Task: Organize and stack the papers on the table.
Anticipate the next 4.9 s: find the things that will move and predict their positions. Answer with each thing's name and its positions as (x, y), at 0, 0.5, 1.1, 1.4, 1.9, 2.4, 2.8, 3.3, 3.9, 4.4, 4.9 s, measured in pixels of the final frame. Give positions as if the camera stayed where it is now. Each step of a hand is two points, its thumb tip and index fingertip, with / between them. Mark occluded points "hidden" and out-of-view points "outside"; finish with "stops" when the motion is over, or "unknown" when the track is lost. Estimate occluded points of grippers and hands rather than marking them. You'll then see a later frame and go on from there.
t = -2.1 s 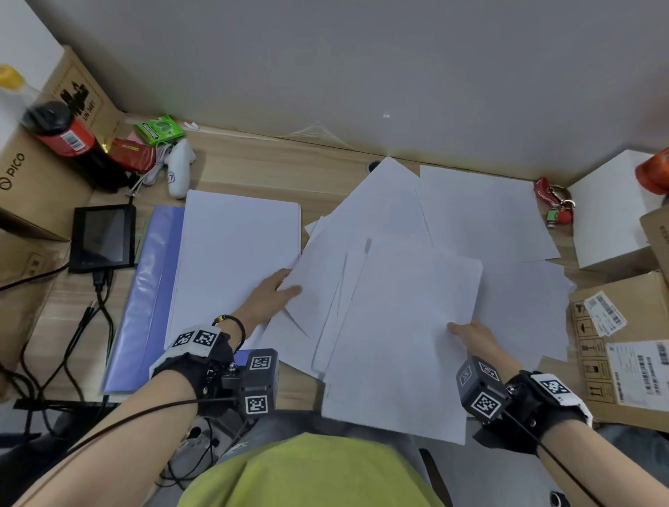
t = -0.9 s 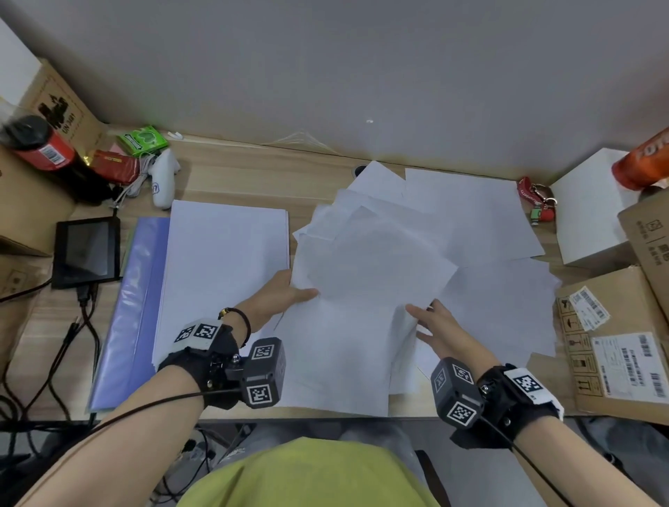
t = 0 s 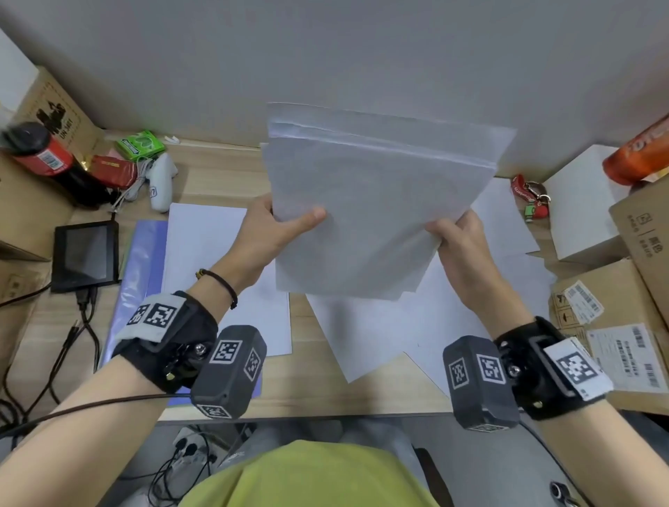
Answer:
bunch of white paper sheets: (371, 204) (389, 193) (364, 224) (379, 219) (324, 295) (225, 277) (231, 276) (228, 267) stops
bunch of white paper sheets: hidden hidden hidden hidden hidden hidden hidden (364, 312) (374, 329) (368, 284) (365, 285)
left hand: (324, 212)/(319, 197) (344, 197)/(338, 184) (331, 242)/(325, 225) (331, 240)/(330, 230) (288, 291)/(290, 278) (172, 307)/(165, 280) (184, 301)/(164, 272) (299, 257)/(300, 241) (350, 302)/(340, 281) (341, 257)/(339, 261) (334, 249)/(328, 258)
right hand: (425, 227)/(421, 198) (441, 220)/(440, 197) (402, 261)/(396, 235) (423, 249)/(415, 239) (372, 312)/(362, 307) (291, 310)/(275, 305) (291, 313)/(277, 306) (422, 297)/(413, 287) (420, 337)/(409, 318) (452, 323)/(443, 302) (438, 319)/(428, 299)

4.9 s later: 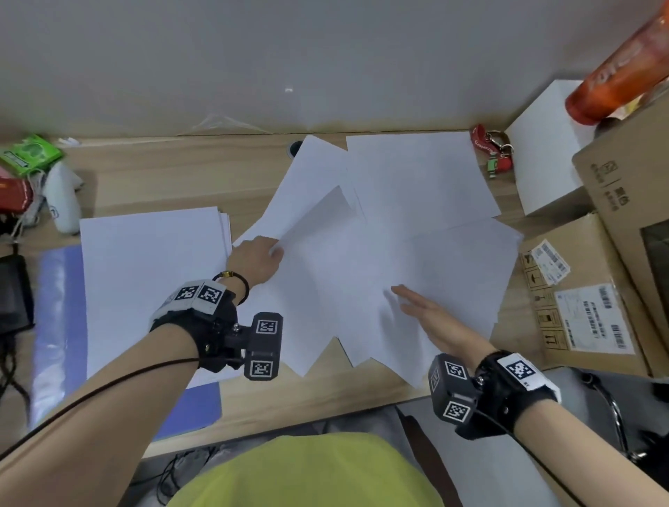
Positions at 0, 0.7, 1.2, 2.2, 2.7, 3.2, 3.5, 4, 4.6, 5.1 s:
bunch of white paper sheets: (319, 280) (328, 287) (324, 293) (305, 294) (245, 295) (274, 317) (275, 327) (281, 333) (284, 320) (288, 321)
left hand: (278, 247)/(275, 257) (293, 254)/(288, 250) (296, 261)/(289, 242) (301, 238)/(281, 247) (257, 229)/(244, 236) (211, 302)/(211, 290) (229, 308)/(216, 284) (226, 317)/(225, 303) (237, 315)/(233, 295) (225, 318)/(233, 303)
right hand: (399, 307)/(389, 285) (390, 301)/(394, 274) (415, 301)/(412, 282) (382, 309)/(377, 310) (338, 287)/(325, 296) (349, 290)/(346, 293) (356, 313)/(355, 319) (367, 306)/(368, 311) (360, 175)/(332, 187) (386, 257)/(369, 247)

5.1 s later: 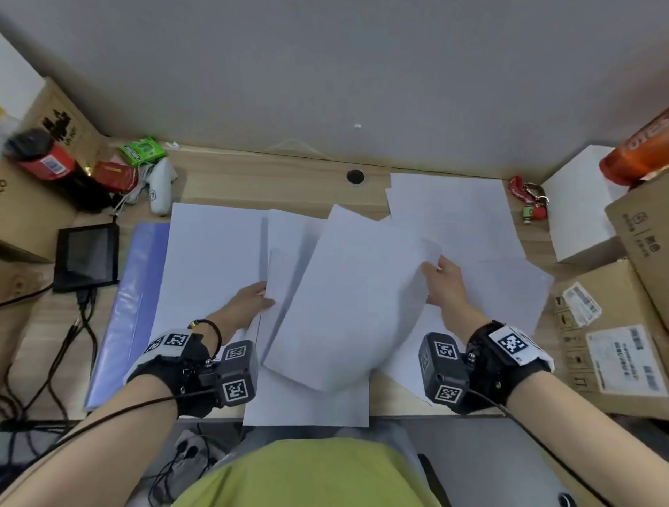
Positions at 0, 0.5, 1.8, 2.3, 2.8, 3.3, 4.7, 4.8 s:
bunch of white paper sheets: (329, 314) (317, 319) (347, 239) (349, 247) (355, 258) (304, 310) (227, 278) (230, 279)
left hand: (274, 302)/(282, 291) (294, 300)/(290, 277) (313, 239)/(306, 229) (317, 258)/(309, 244) (317, 266)/(309, 245) (253, 298)/(252, 275) (177, 260)/(153, 246) (182, 250)/(166, 233)
right hand: (427, 268)/(413, 257) (369, 284)/(372, 272) (395, 259)/(404, 225) (390, 279)/(383, 260) (410, 268)/(395, 264) (353, 302)/(359, 291) (257, 261)/(268, 256) (289, 260)/(281, 257)

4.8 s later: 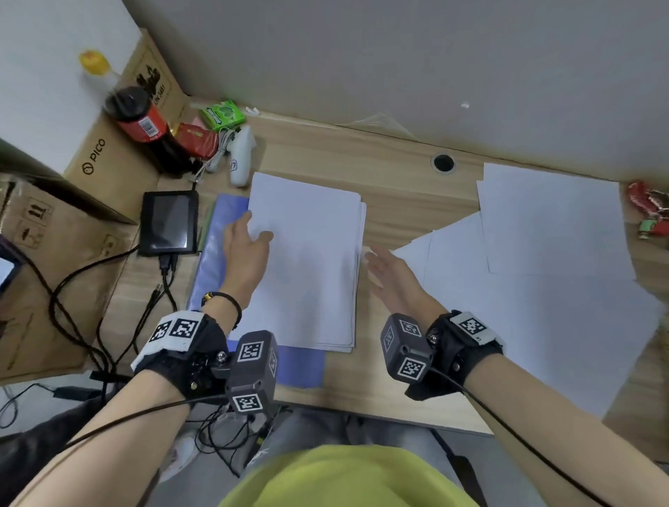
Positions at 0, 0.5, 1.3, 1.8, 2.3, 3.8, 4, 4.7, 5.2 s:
bunch of white paper sheets: hidden (542, 251) (543, 247) (485, 269) (467, 271) (492, 279) (515, 289) (496, 308) (478, 324)
left hand: (264, 231)/(248, 210) (387, 257)/(389, 244) (401, 291)/(405, 265) (399, 291)/(403, 266) (411, 290)/(405, 264) (434, 259)/(433, 267) (407, 273)/(408, 267) (479, 276)/(460, 253) (446, 281)/(442, 273)
right hand: (371, 253)/(361, 248) (505, 319)/(501, 306) (537, 268)/(553, 249) (500, 317)/(494, 289) (524, 285)/(523, 264) (561, 303)/(550, 290) (597, 290)/(585, 276) (615, 253)/(606, 244) (531, 314)/(518, 303)

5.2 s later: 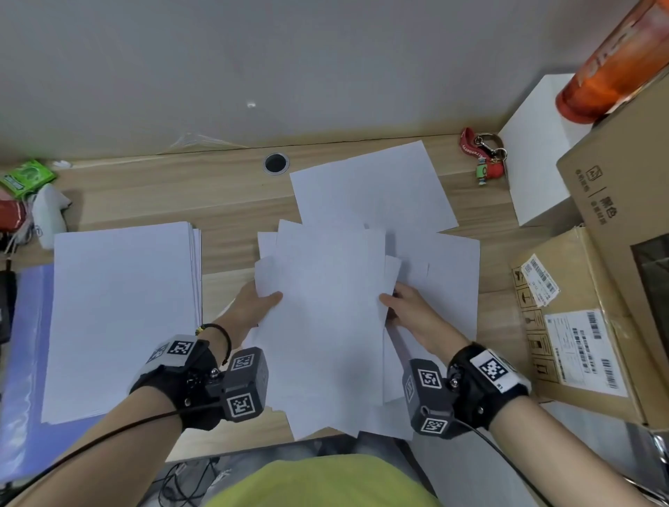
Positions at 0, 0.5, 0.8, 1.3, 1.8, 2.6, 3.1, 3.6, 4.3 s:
bunch of white paper sheets: (326, 324) (332, 248) (329, 207) (340, 223) (344, 247) (353, 330) (400, 306) (403, 305) (366, 317)
left hand: (284, 290)/(285, 281) (294, 236)/(290, 223) (281, 216)/(272, 189) (295, 235)/(284, 203) (292, 213)/(288, 200) (284, 295)/(281, 274) (289, 285)/(294, 274) (323, 287)/(322, 273) (300, 298)/(286, 276)
right hand: (380, 296)/(371, 288) (378, 240)/(374, 213) (385, 227)/(376, 195) (387, 253)/(385, 228) (396, 238)/(385, 236) (391, 305)/(389, 302) (442, 289)/(442, 275) (459, 311)/(458, 301) (422, 299)/(420, 289)

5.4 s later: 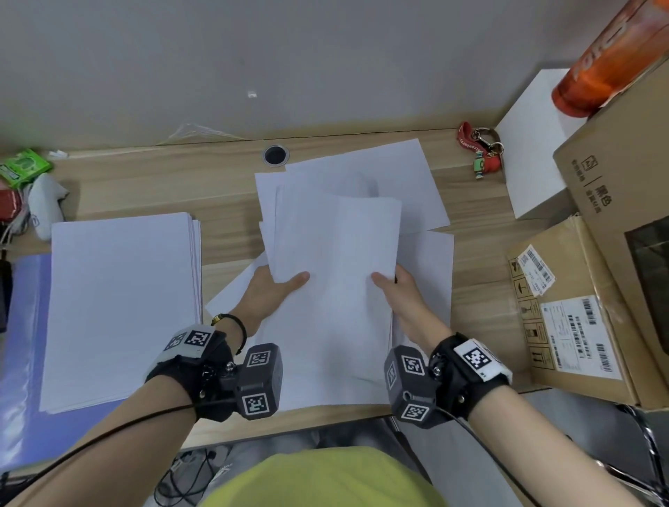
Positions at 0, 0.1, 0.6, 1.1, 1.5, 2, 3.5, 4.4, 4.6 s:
bunch of white paper sheets: (332, 291) (333, 284) (330, 163) (311, 216) (308, 203) (298, 228) (453, 289) (411, 307) (392, 314)
loose white paper sheets: (374, 186) (374, 186) hidden hidden hidden hidden (348, 215) (305, 302) (301, 309)
left hand: (310, 270)/(304, 262) (309, 267)/(305, 258) (283, 201)/(276, 179) (268, 222)/(257, 190) (251, 205)/(243, 180) (252, 202)/(242, 191) (323, 251)/(334, 241) (276, 278)/(274, 257) (282, 286)/(275, 262)
right hand: (374, 274)/(371, 262) (376, 269)/(387, 260) (398, 216)/(390, 203) (381, 237)/(372, 219) (380, 228)/(378, 195) (340, 256)/(341, 232) (477, 311)/(477, 304) (438, 315)/(444, 318) (426, 319)/(426, 310)

